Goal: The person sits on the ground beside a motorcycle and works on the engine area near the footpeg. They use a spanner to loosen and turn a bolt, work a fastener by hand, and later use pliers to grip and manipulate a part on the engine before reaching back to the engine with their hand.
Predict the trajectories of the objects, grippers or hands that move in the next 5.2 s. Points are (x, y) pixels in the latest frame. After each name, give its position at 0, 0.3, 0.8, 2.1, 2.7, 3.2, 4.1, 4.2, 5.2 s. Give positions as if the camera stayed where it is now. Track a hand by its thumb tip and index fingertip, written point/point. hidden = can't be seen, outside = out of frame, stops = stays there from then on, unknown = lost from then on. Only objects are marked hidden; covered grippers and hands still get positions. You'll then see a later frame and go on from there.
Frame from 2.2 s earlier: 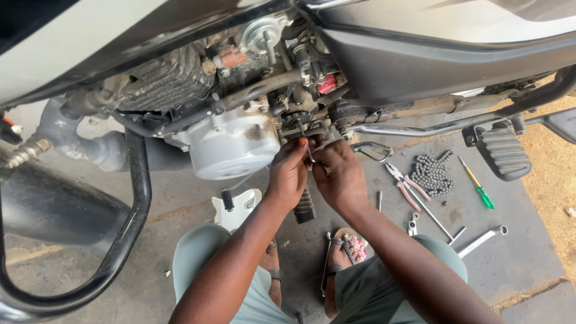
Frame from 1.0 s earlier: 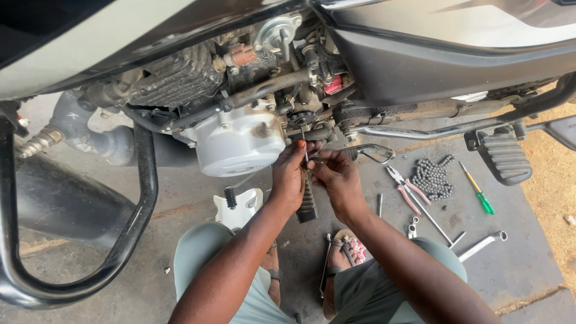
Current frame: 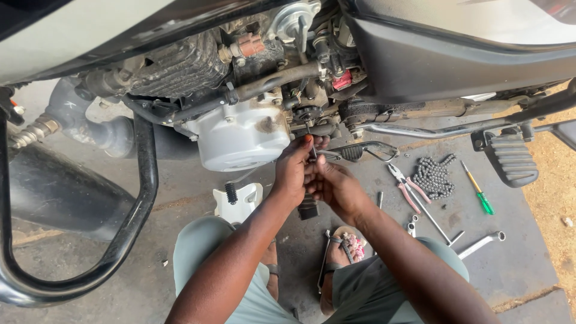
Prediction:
L-shaped hex key: (312, 145) (312, 144) (311, 145) (314, 147) (324, 158) (319, 148) (315, 138) (316, 137) (320, 143)
left hand: (308, 140)/(317, 141) (306, 138)/(317, 140) (303, 140)/(307, 137) (307, 140)/(320, 140) (319, 148)/(328, 144) (311, 136)/(325, 138) (310, 136)/(322, 139) (310, 137)/(321, 138) (315, 138)/(322, 136)
right hand: (319, 158)/(305, 174) (311, 161)/(314, 167) (321, 162)/(322, 147) (312, 165)/(316, 174) (328, 173)/(339, 153) (325, 165)/(322, 163) (318, 163)/(320, 150) (315, 164)/(316, 149) (328, 163)/(329, 154)

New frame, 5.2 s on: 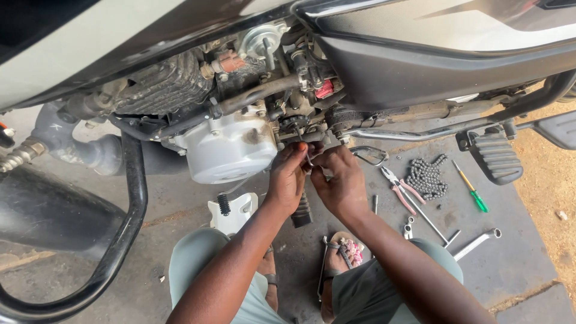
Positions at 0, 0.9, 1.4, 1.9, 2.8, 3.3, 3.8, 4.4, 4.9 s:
L-shaped hex key: (306, 151) (314, 160) (306, 158) (300, 157) (307, 157) (306, 160) (300, 149) (302, 154) (303, 153)
left hand: (301, 146)/(309, 144) (307, 152)/(318, 157) (299, 148)/(309, 150) (296, 149)/(306, 148) (301, 147)/(311, 146) stops
right hand: (315, 171)/(315, 162) (315, 166)/(307, 176) (304, 172)/(302, 182) (297, 176)/(300, 172) (311, 167)/(315, 171) (313, 168)/(305, 178) (313, 172)/(312, 169) (302, 177)/(306, 172) (303, 183)/(309, 177)

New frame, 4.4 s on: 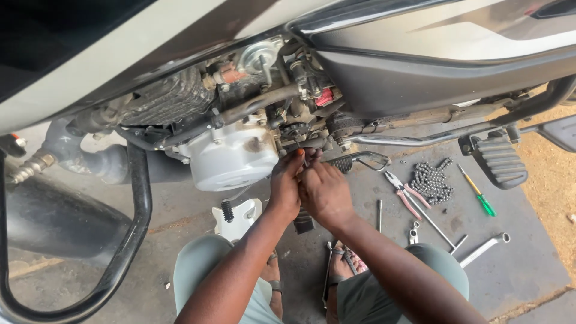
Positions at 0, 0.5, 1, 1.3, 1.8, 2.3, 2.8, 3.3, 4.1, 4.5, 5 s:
L-shaped hex key: (303, 158) (304, 157) (304, 157) (304, 157) (307, 156) (307, 157) (305, 156) (305, 154) (303, 165) (334, 163) (373, 169)
left hand: (300, 153)/(308, 152) (300, 150)/(310, 149) (297, 147)/(310, 152) (295, 147)/(311, 151) (298, 147)/(311, 153) (299, 150)/(310, 147) (299, 151)/(307, 149) (294, 149)/(309, 152) (294, 142)/(305, 142) (320, 156)/(326, 151) (290, 146)/(295, 143)
right hand: (304, 182)/(308, 177) (305, 188)/(311, 181) (310, 176)/(305, 182) (303, 176)/(301, 183) (309, 174)/(304, 180) (321, 170)/(321, 167) (311, 176)/(322, 173) (313, 171)/(306, 179) (309, 175)/(312, 167) (329, 184)/(332, 181) (366, 185)/(373, 185)

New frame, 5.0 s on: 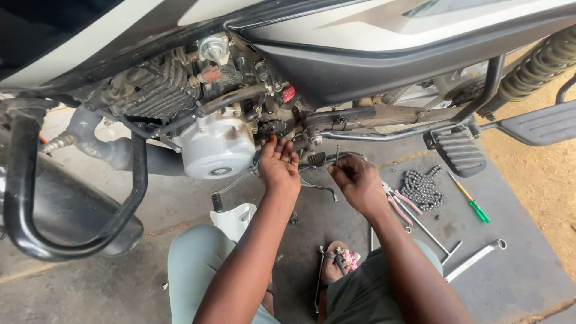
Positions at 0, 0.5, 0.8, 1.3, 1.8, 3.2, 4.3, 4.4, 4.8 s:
L-shaped hex key: (337, 155) (333, 157) (336, 156) (336, 156) (337, 156) (337, 156) (301, 165) (293, 167) (284, 158)
left hand: (270, 140)/(274, 139) (276, 127)/(276, 129) (276, 125)/(277, 130) (268, 127)/(275, 133) (267, 130)/(279, 132) (270, 134)/(275, 137) (298, 163)/(303, 166) (286, 156)/(289, 160) (280, 148)/(283, 150)
right hand: (331, 169)/(339, 170) (330, 173)/(338, 170) (333, 173)/(340, 172) (334, 171)/(341, 170) (334, 172)/(341, 172) (334, 171)/(342, 170) (307, 175)/(301, 176) (306, 173)/(298, 170) (289, 167)/(287, 162)

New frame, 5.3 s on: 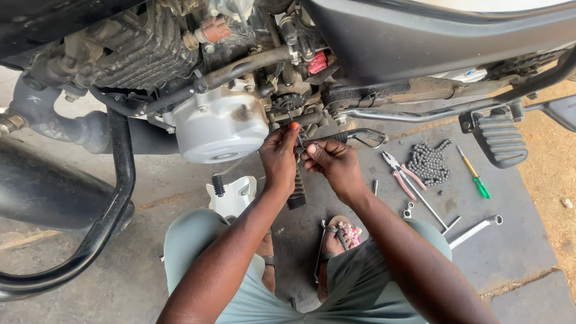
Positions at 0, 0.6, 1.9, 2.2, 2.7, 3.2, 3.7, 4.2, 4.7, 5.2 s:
L-shaped hex key: (298, 137) (291, 128) (295, 137) (299, 139) (291, 139) (319, 148) (384, 122) (420, 202) (334, 199) (329, 202)
left hand: (294, 127)/(297, 131) (290, 135)/(296, 134) (288, 129)/(295, 129) (291, 126)/(298, 122) (288, 123)/(294, 124) (283, 111)/(286, 114) (304, 157)/(314, 158) (312, 208)/(312, 208) (314, 175)/(317, 171) (316, 205)/(317, 201)
right hand: (313, 147)/(306, 148) (295, 156)/(301, 149) (303, 150)/(302, 155) (294, 158)/(300, 158) (312, 161)/(313, 151) (345, 171)/(346, 162) (402, 141)/(404, 142) (424, 208)/(427, 205) (347, 211)/(345, 205) (355, 249)/(358, 230)

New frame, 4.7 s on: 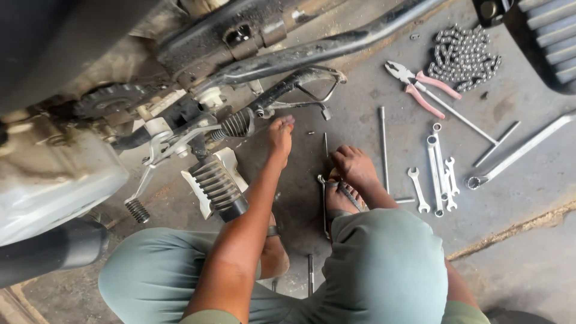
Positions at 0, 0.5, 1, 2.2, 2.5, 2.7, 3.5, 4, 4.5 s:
pink-handled pliers: (417, 85) (417, 85) (417, 85) (219, 131) (217, 114) (217, 105) (216, 123) (219, 119) (217, 111)
left hand: (290, 125)/(293, 118) (297, 165)/(299, 159) (319, 203)/(320, 194) (181, 291)/(214, 242) (174, 231)/(184, 195) (170, 220)/(178, 182) (136, 249)/(142, 237) (132, 246)/(149, 230) (144, 237)/(167, 209)
right hand: (337, 163)/(334, 157) (355, 205)/(356, 183) (408, 113)/(412, 100) (197, 262)/(202, 225) (200, 218)/(211, 187) (197, 195)/(210, 165) (185, 201)/(194, 172) (185, 199)/(197, 175) (183, 203)/(197, 185)

